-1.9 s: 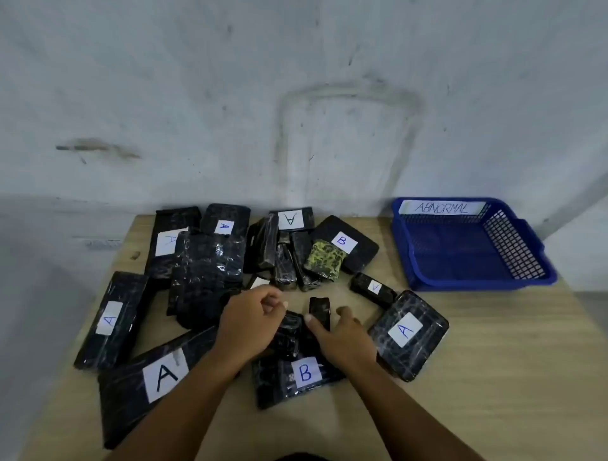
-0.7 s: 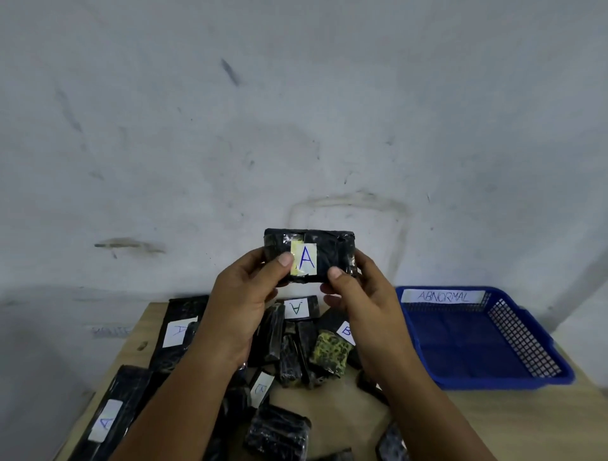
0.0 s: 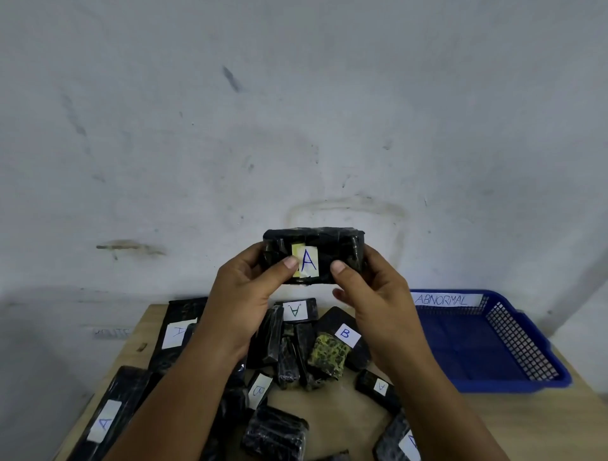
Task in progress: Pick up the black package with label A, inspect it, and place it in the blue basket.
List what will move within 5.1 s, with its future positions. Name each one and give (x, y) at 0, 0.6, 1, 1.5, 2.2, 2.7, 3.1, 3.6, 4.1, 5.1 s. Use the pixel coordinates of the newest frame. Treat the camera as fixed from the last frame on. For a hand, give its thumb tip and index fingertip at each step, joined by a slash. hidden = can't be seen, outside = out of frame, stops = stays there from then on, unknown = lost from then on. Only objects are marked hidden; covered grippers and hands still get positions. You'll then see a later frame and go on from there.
black package with yellow-edged A label: (313, 255) (317, 262) (315, 256) (315, 265) (320, 274) (320, 281) (322, 277) (322, 282) (326, 278) (326, 307)
left hand: (295, 262)/(300, 247) (290, 258)/(289, 240) (303, 270)/(301, 231) (288, 262)/(295, 254) (300, 271)/(290, 245) (294, 270)/(297, 259) (301, 295)/(297, 276) (313, 285)/(314, 250) (313, 293)/(316, 250) (318, 307)/(322, 267)
right hand: (333, 262)/(331, 245) (347, 263)/(348, 234) (351, 249)/(337, 250) (341, 268)/(332, 259) (341, 269)/(357, 243) (341, 276)/(334, 264) (355, 260)/(352, 247) (336, 271)/(333, 254) (362, 247)/(328, 271) (337, 281)/(329, 273)

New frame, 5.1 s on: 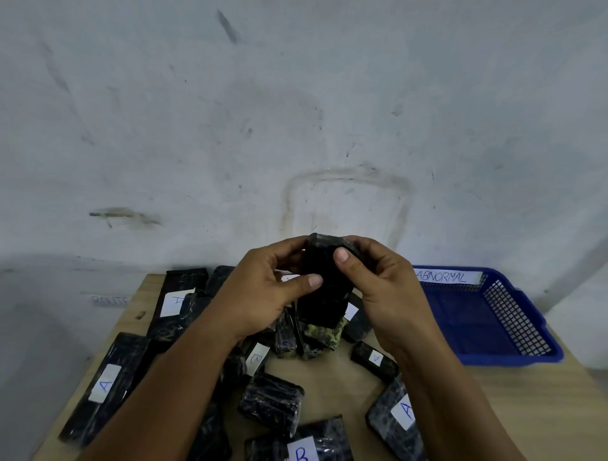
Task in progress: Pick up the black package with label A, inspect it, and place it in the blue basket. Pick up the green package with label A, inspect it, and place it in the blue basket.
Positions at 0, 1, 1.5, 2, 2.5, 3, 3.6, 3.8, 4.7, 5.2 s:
black package with yellow-edged A label: (327, 278) (326, 282) (371, 313) (433, 306) (410, 297) (419, 289) (412, 301) stops
green patterned package with A label: (325, 334) (325, 334) (325, 334) (325, 334) (330, 322) (324, 323) (336, 241) (317, 239) (312, 245) (302, 246)
left hand: (318, 278)/(323, 238) (313, 249)/(310, 234) (356, 292)/(347, 280) (348, 350)/(348, 346) (339, 337)/(334, 322) (331, 324)/(310, 321) (327, 253)/(324, 240) (304, 260)/(304, 238) (298, 248)/(296, 219) (296, 254)/(289, 220)
right hand: (339, 252)/(330, 244) (332, 296)/(326, 272) (360, 322)/(372, 290) (425, 310)/(439, 304) (403, 297)/(408, 295) (414, 282)/(424, 275) (345, 264)/(337, 253) (330, 260)/(320, 248) (323, 229)/(303, 234) (325, 244)/(325, 230)

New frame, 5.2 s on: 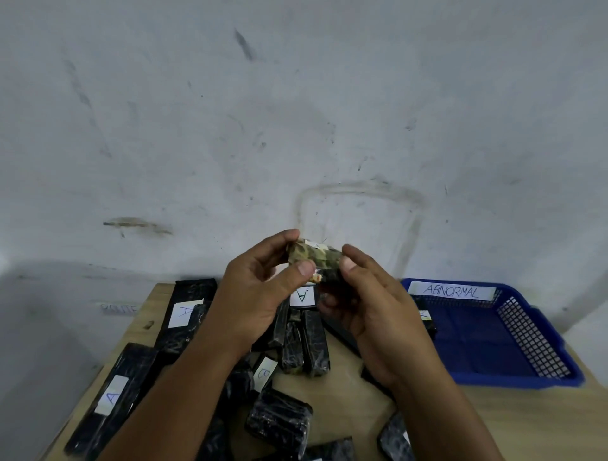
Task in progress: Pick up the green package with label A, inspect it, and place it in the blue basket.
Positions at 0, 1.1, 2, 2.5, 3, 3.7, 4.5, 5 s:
green patterned package with A label: (316, 261) (326, 279) (324, 270) (325, 265) (321, 287) (326, 279) (326, 288) (323, 271)
left hand: (310, 270)/(303, 235) (313, 269)/(318, 255) (309, 267)/(311, 249) (306, 272)/(304, 254) (307, 272)/(307, 255) (302, 271)/(303, 254) (310, 279)/(313, 259) (320, 289)/(295, 244)
right hand: (340, 261)/(339, 245) (341, 271)/(329, 261) (348, 264)/(334, 255) (339, 278)/(354, 244) (337, 270)/(327, 263) (350, 271)/(340, 265) (337, 274)/(333, 267) (340, 281)/(354, 256)

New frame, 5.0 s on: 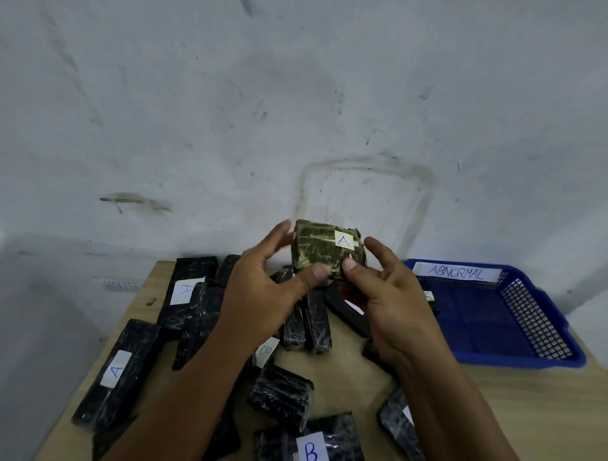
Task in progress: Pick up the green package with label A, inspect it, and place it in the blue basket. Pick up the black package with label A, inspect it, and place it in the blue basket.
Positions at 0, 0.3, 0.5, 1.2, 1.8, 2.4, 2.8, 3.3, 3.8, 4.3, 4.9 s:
green patterned package with A label: (328, 250) (327, 251) (322, 261) (331, 270) (343, 267) (334, 271) (356, 299) (400, 311) (439, 330) (433, 335) (444, 336)
small narrow black package with A label: (376, 355) (376, 355) (376, 355) (376, 355) (376, 355) (376, 355) (376, 355) (376, 355) (376, 355) (379, 366) (365, 279)
left hand: (324, 269)/(299, 222) (308, 265)/(306, 244) (312, 258)/(310, 240) (319, 264)/(320, 244) (310, 241)/(321, 259) (311, 254)/(317, 249) (335, 286)/(341, 267) (372, 316)/(374, 287) (380, 353)/(379, 338) (364, 376)/(381, 351) (360, 292)/(364, 258)
right hand: (346, 261)/(361, 235) (340, 257)/(329, 249) (335, 265)/(325, 256) (345, 263)/(339, 259) (352, 275)/(356, 253) (354, 281)/(372, 249) (369, 301)/(365, 292) (398, 323)/(406, 316) (436, 326)/(454, 326) (435, 322)/(448, 327) (390, 284)/(386, 275)

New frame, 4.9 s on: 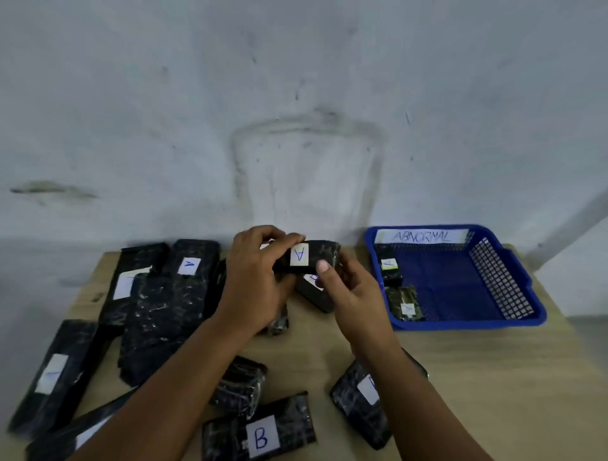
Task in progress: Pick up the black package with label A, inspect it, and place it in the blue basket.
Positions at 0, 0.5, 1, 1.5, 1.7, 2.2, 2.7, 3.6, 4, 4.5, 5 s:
small narrow black package with A label: (306, 257) (242, 226) (209, 213) (224, 233) (230, 234) (224, 238) (220, 237) (224, 249) (233, 256) (216, 259) (226, 260)
left hand: (292, 273)/(296, 234) (196, 230)/(194, 209) (155, 223)/(155, 200) (165, 235)/(164, 218) (172, 239)/(160, 208) (160, 239)/(154, 210) (164, 247)/(158, 219) (164, 250)/(161, 234) (185, 272)/(182, 263) (168, 277)/(178, 229) (173, 279)/(174, 239)
right hand: (320, 262)/(319, 252) (249, 236)/(243, 219) (206, 231)/(200, 220) (224, 235)/(232, 206) (218, 231)/(227, 217) (222, 240)/(250, 202) (203, 238)/(212, 226) (222, 251)/(232, 226) (218, 243)/(240, 224) (202, 258)/(195, 254) (220, 234)/(204, 258)

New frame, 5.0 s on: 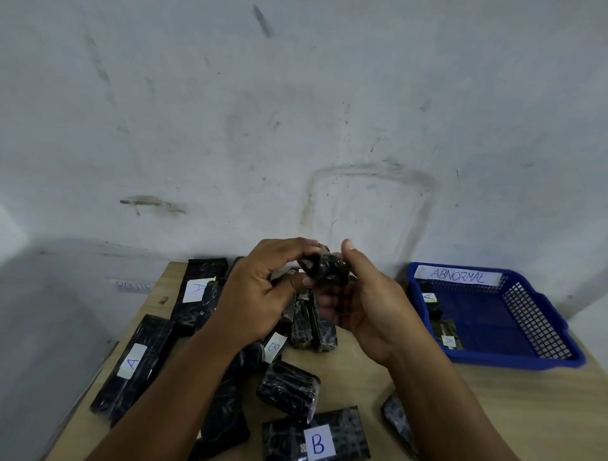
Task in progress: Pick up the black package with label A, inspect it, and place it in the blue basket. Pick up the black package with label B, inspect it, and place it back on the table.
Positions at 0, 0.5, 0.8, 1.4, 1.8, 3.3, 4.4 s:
small narrow black package with A label: (324, 268) (313, 269) (319, 275) (319, 269) (330, 279) (449, 300) (462, 286)
flat black package with B label: (347, 307) (347, 307) (347, 307) (347, 307) (347, 307) (347, 307) (354, 266)
left hand: (305, 273)/(315, 243) (301, 259)/(309, 250) (303, 271)/(311, 249) (300, 269)/(314, 254) (305, 272)/(298, 236) (381, 341)/(373, 330) (346, 281)/(345, 283)
right hand: (343, 243)/(317, 262) (313, 279)/(307, 267) (331, 255)/(318, 250) (330, 262)/(319, 255) (338, 282)/(338, 265) (440, 300)/(450, 301) (394, 285)/(389, 282)

